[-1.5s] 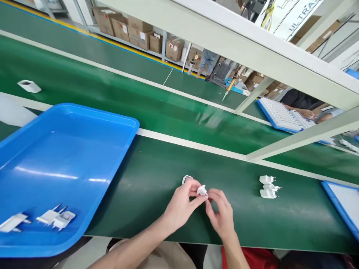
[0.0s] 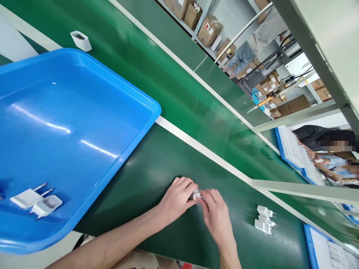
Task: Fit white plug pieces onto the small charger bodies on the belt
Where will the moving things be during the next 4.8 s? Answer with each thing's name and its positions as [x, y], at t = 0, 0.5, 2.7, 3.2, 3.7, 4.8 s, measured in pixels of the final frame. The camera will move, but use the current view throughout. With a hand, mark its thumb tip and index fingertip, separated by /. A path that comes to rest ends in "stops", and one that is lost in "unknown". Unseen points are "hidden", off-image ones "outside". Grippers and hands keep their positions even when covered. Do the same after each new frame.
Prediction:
white charger body: [81, 41] [81, 41] [81, 41] [81, 41] hidden [208, 194]
right hand: [203, 198]/[197, 196] [205, 198]/[196, 196] [251, 209]/[253, 205] [220, 163]/[216, 158] [214, 162]/[210, 158] [197, 190]/[190, 191]

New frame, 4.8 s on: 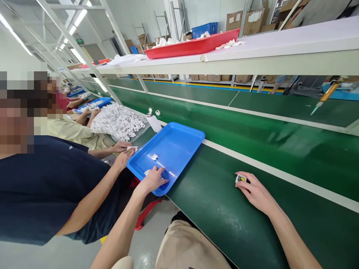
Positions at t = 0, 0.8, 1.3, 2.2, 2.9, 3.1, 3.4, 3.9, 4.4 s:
white charger body: [241, 179] [250, 180] [250, 172] [240, 177] [243, 180] [245, 181] [249, 182] [300, 204] outside
white two-pin plug piece: hidden [226, 155] [259, 152] [226, 156] [230, 158] [231, 157] [238, 162] [311, 192] hidden
left hand: [167, 179]/[165, 172] [246, 176]/[244, 173] [256, 187]/[254, 175] [251, 193]/[249, 186] [252, 192]/[250, 186] [253, 193]/[252, 186] [251, 194]/[254, 184] [253, 188]/[256, 181] [253, 181]/[258, 171]
right hand: [240, 185]/[236, 189] [249, 187]/[254, 175] [276, 187]/[284, 182] [252, 186]/[252, 187] [255, 187]/[253, 190] [253, 186]/[254, 188] [256, 189]/[260, 184] [311, 215]/[312, 215] [356, 250]/outside

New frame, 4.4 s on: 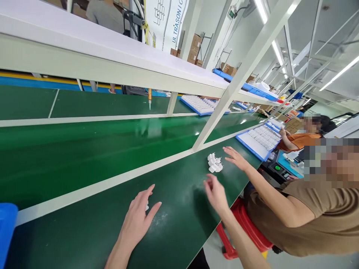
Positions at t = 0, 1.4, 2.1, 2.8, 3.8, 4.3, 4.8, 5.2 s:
white charger body: hidden outside [164, 195] [158, 200] [158, 200] [161, 199] stops
white two-pin plug piece: [147, 207] [159, 191] [178, 186] [165, 195] [166, 196] [165, 195] stops
left hand: [157, 203]/[154, 188] [99, 173]/[96, 164] [171, 199]/[164, 194] [171, 200]/[163, 198] [170, 200]/[165, 198] [167, 197]/[163, 197] stops
right hand: [206, 182]/[205, 176] [158, 192]/[153, 192] [179, 188]/[179, 185] [167, 194]/[164, 196] [167, 196]/[165, 197] [167, 194]/[164, 195] [162, 196]/[161, 195] [164, 195]/[164, 195]

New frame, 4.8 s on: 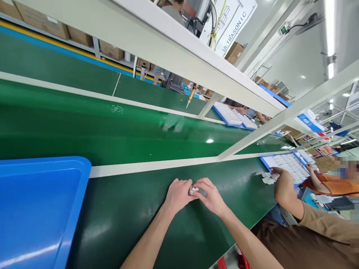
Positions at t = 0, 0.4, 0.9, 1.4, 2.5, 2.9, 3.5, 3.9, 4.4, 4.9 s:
right hand: [194, 191]/[192, 189] [194, 191]/[194, 191] [195, 192]/[193, 193] [195, 190]/[195, 191] [196, 188]/[197, 192] [198, 189]/[199, 195] [198, 188]/[198, 195] [196, 188]/[196, 195] [193, 200]/[193, 185] [189, 198]/[193, 186]

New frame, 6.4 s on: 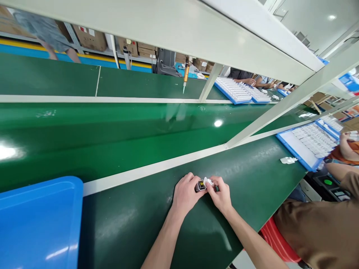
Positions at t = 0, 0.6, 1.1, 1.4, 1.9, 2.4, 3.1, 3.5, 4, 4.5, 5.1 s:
white charger body: [200, 185] [203, 182] [201, 182] [201, 181] [202, 183] [200, 188] [202, 190] [203, 190] stops
white two-pin plug piece: [209, 182] [220, 180] [225, 187] [228, 190] [229, 185] [204, 187] stops
left hand: [204, 188]/[199, 187] [202, 182]/[205, 177] [201, 180]/[205, 180] [202, 180]/[204, 179] [204, 183]/[203, 175] [206, 189]/[203, 186] [208, 191]/[202, 188] stops
right hand: [208, 182]/[208, 182] [217, 178]/[218, 178] [224, 177]/[225, 185] [229, 181]/[228, 189] [232, 182]/[226, 182] [205, 187]/[202, 187] [208, 188]/[203, 188] stops

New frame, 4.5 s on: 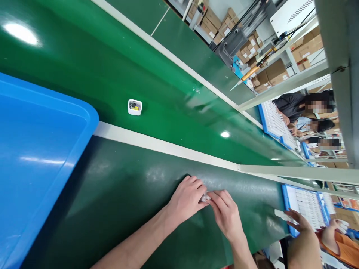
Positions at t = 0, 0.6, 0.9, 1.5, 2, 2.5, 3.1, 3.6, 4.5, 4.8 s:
white charger body: [203, 198] [204, 198] [203, 200] [206, 193] [207, 202] [205, 202] [201, 199] [202, 206] stops
white two-pin plug piece: [207, 197] [207, 197] [207, 199] [211, 193] [208, 192] [207, 193] [209, 202] [236, 191] [216, 186] [215, 185]
white charger body: [135, 107] [135, 107] [135, 107] [135, 107] [135, 107] [135, 107] [135, 107] [202, 131] [207, 181] [209, 184]
left hand: [207, 200]/[203, 195] [207, 200]/[203, 196] [205, 200]/[203, 197] [209, 204]/[207, 189] [211, 206]/[210, 183] [210, 207]/[210, 187] [203, 209]/[202, 199] [222, 146]/[225, 140] [210, 188]/[209, 184] [211, 189]/[208, 185]
right hand: [212, 200]/[205, 195] [212, 200]/[205, 195] [211, 200]/[205, 195] [219, 203]/[224, 189] [198, 205]/[206, 195] [197, 207]/[205, 197] [213, 205]/[211, 203] [240, 193]/[233, 190] [216, 186]/[213, 184] [215, 187]/[213, 186]

